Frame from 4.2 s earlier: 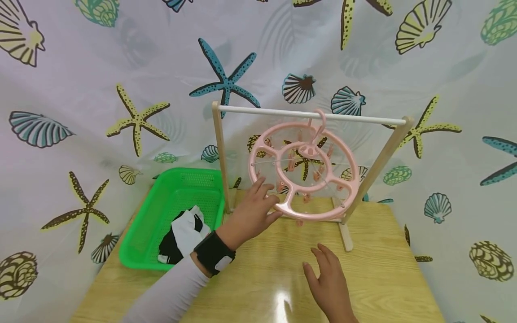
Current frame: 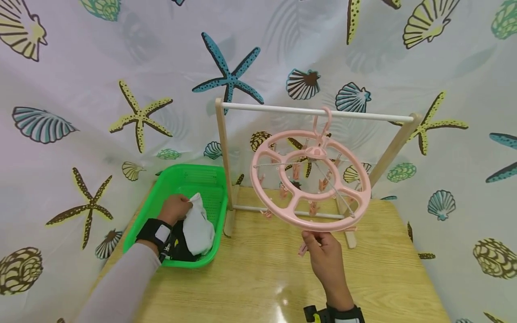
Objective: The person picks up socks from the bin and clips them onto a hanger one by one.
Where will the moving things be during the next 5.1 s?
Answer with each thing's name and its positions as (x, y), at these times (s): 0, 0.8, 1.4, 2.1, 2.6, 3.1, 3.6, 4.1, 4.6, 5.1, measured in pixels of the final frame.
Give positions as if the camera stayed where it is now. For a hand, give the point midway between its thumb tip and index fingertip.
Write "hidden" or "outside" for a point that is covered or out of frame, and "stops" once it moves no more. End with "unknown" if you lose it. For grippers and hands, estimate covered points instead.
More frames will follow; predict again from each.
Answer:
pink round clip hanger: (311, 178) (311, 177) (311, 178) (310, 178) (310, 177) (309, 177) (307, 178) (304, 176) stops
white sock: (196, 227) (258, 245) (286, 266) (291, 267) (288, 261) (286, 255) stops
left hand: (195, 203) (256, 239) (287, 252) (293, 243) (282, 233) (291, 215) (295, 221) (290, 224) (283, 222) (279, 220)
right hand: (301, 228) (301, 227) (297, 228) (296, 231) (295, 232) (291, 233) (289, 231) (294, 233) (336, 233) (333, 221)

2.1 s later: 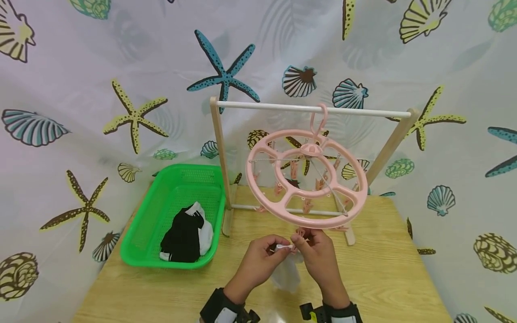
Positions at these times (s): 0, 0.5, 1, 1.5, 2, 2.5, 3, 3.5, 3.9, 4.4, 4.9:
pink round clip hanger: (307, 176) (308, 175) (306, 176) (304, 176) (301, 175) (296, 174) (299, 176) (302, 178) stops
white sock: (286, 268) (283, 264) (266, 235) stops
left hand: (291, 242) (280, 232) (288, 214) (293, 220) (287, 223) (281, 222) (276, 219) (273, 219) (272, 219) stops
right hand: (294, 230) (293, 231) (289, 232) (287, 230) (292, 232) (334, 231) (331, 219) (317, 222) (317, 226) (310, 234) (310, 236)

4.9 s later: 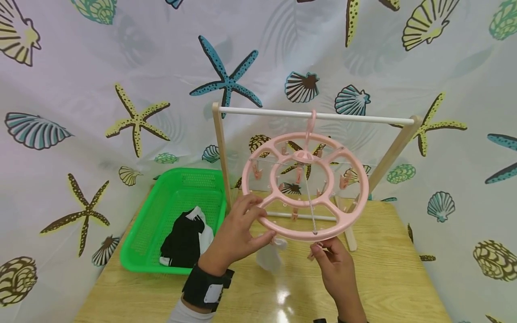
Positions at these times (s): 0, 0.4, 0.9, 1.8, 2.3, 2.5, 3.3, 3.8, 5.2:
pink round clip hanger: (305, 183) (303, 181) (317, 179) (313, 180) (309, 181) (305, 180) (313, 180) (306, 180) (311, 181)
black sock: (185, 242) (185, 242) (185, 242) (187, 245) (188, 245) (188, 246) (212, 229) (262, 281) (300, 281)
left hand: (271, 223) (269, 220) (235, 210) (196, 219) (189, 224) (187, 229) (216, 220) (258, 256) (294, 255)

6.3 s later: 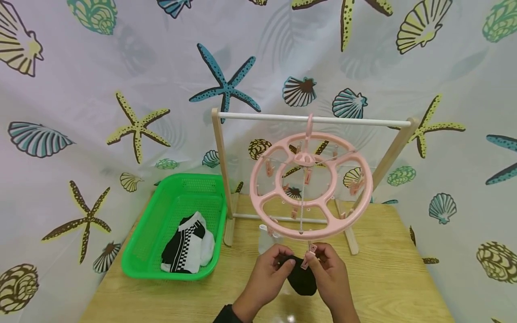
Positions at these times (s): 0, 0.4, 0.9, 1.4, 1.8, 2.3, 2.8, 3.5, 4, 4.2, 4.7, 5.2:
black sock: (301, 277) (297, 278) (276, 257) stops
left hand: (295, 252) (280, 241) (291, 230) (289, 230) (286, 228) (281, 224) (278, 222) (275, 222) (269, 223) (269, 223) (267, 221) (260, 220)
right hand: (306, 246) (305, 246) (303, 247) (303, 245) (304, 241) (321, 242) (342, 229) (329, 227) (322, 234) (319, 236) stops

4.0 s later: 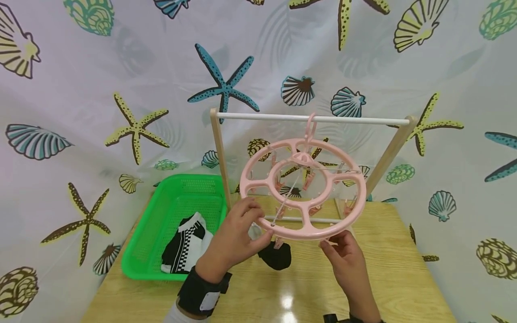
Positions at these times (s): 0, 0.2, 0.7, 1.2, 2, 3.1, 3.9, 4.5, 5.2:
pink round clip hanger: (302, 186) (301, 185) (301, 184) (300, 181) (309, 180) stops
black and white checkered sock: (187, 248) (187, 248) (187, 248) (187, 248) (187, 248) (189, 247) (196, 231) (233, 246) (287, 275)
left hand: (269, 222) (269, 222) (266, 221) (259, 219) (207, 210) (193, 225) (205, 220) (236, 242) (285, 264)
right hand: (322, 233) (319, 235) (319, 238) (318, 237) (316, 238) stops

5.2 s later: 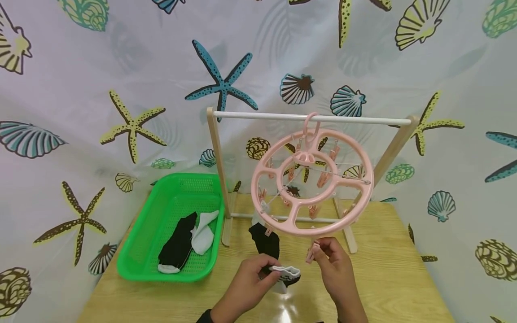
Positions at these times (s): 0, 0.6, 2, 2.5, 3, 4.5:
black and white checkered sock: (285, 277) (299, 273) (297, 276) (296, 275) (298, 275) (291, 259)
left hand: (283, 265) (297, 259) (291, 245) (294, 227) (299, 231) (288, 222)

